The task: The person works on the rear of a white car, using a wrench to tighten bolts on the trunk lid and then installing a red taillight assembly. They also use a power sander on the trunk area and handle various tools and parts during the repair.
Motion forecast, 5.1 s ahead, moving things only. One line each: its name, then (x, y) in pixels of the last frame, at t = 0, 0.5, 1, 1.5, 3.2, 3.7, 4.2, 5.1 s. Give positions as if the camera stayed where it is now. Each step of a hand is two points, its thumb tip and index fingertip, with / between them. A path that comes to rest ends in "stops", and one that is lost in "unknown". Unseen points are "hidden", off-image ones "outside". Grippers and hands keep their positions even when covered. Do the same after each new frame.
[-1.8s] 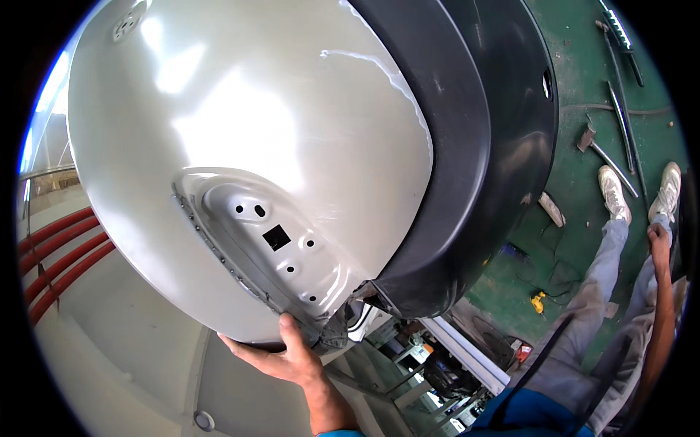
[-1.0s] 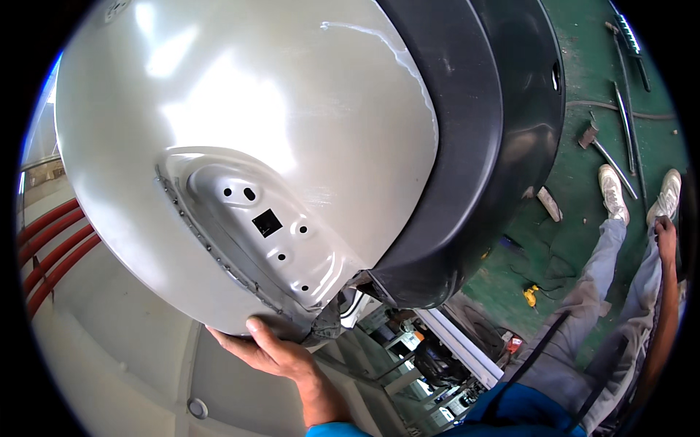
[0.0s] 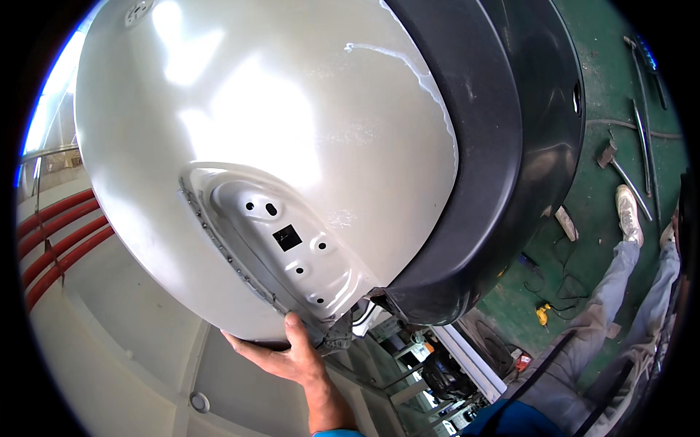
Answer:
blue angle grinder: (527, 261) (527, 261) (527, 261) (527, 261) (527, 261) (527, 261) (527, 261) (514, 272)
left hand: (287, 315)/(224, 318) (264, 330)/(223, 316) (257, 333)/(224, 316) (272, 323)/(224, 311) unknown

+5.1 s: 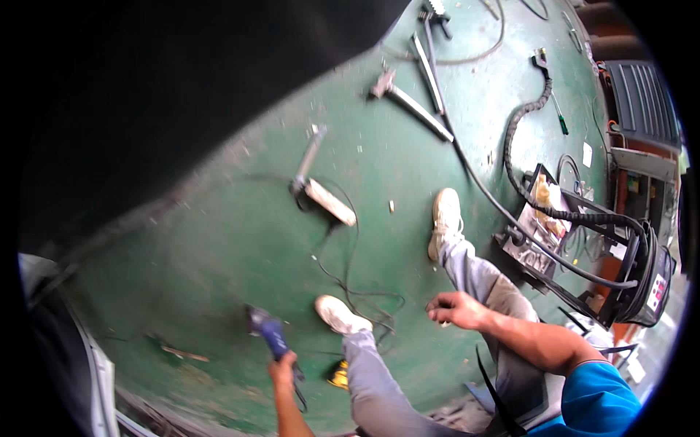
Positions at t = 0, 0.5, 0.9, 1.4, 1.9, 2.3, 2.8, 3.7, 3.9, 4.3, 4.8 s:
blue angle grinder: (270, 332) (570, 307) hidden hidden hidden hidden hidden hidden hidden hidden hidden
left hand: (286, 347)/(285, 352) (539, 385)/(481, 385) unknown
right hand: (431, 316)/(430, 314) (548, 348)/(518, 335) unknown

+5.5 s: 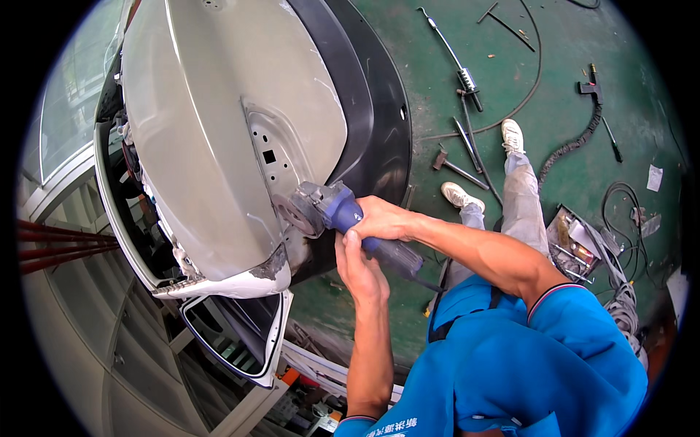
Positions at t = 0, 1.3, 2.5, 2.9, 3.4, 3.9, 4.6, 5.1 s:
blue angle grinder: (343, 213) (320, 156) (389, 191) (448, 200) (463, 276) (437, 246) (378, 241) (400, 264)
gray ground cable with brass clamp: (470, 127) (470, 127) (470, 127) (470, 127) (470, 127) (470, 127) (470, 125) (468, 165)
left hand: (346, 234)/(350, 217) (319, 175)/(333, 162) (440, 257)/(392, 225) (444, 290)/(452, 267) (429, 327)/(442, 318) (437, 274)/(433, 269) (391, 235)/(392, 239) (426, 235)/(425, 230)
right hand: (350, 239)/(347, 228) (325, 179)/(332, 175) (387, 222)/(385, 204) (434, 213)/(437, 207) (455, 275)/(457, 272) (434, 260)/(443, 255) (472, 143)/(479, 140) (469, 196)/(472, 191)

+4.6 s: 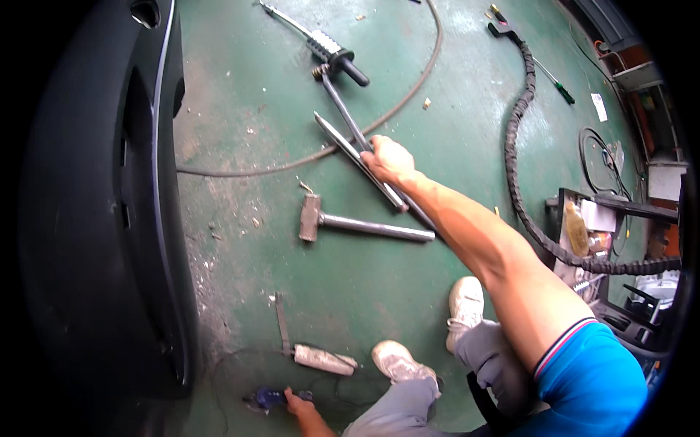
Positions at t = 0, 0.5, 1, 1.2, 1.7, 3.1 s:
blue angle grinder: (270, 399) outside hidden hidden hidden hidden
gray ground cable with brass clamp: (350, 122) (382, 148) hidden hidden hidden hidden
left hand: (285, 386)/(289, 391) (336, 405)/(329, 389) unknown
right hand: (365, 154)/(376, 147) (422, 249)/(420, 232) (591, 422)/(583, 392) (632, 374)/(620, 350) (617, 77)/(611, 86) unknown

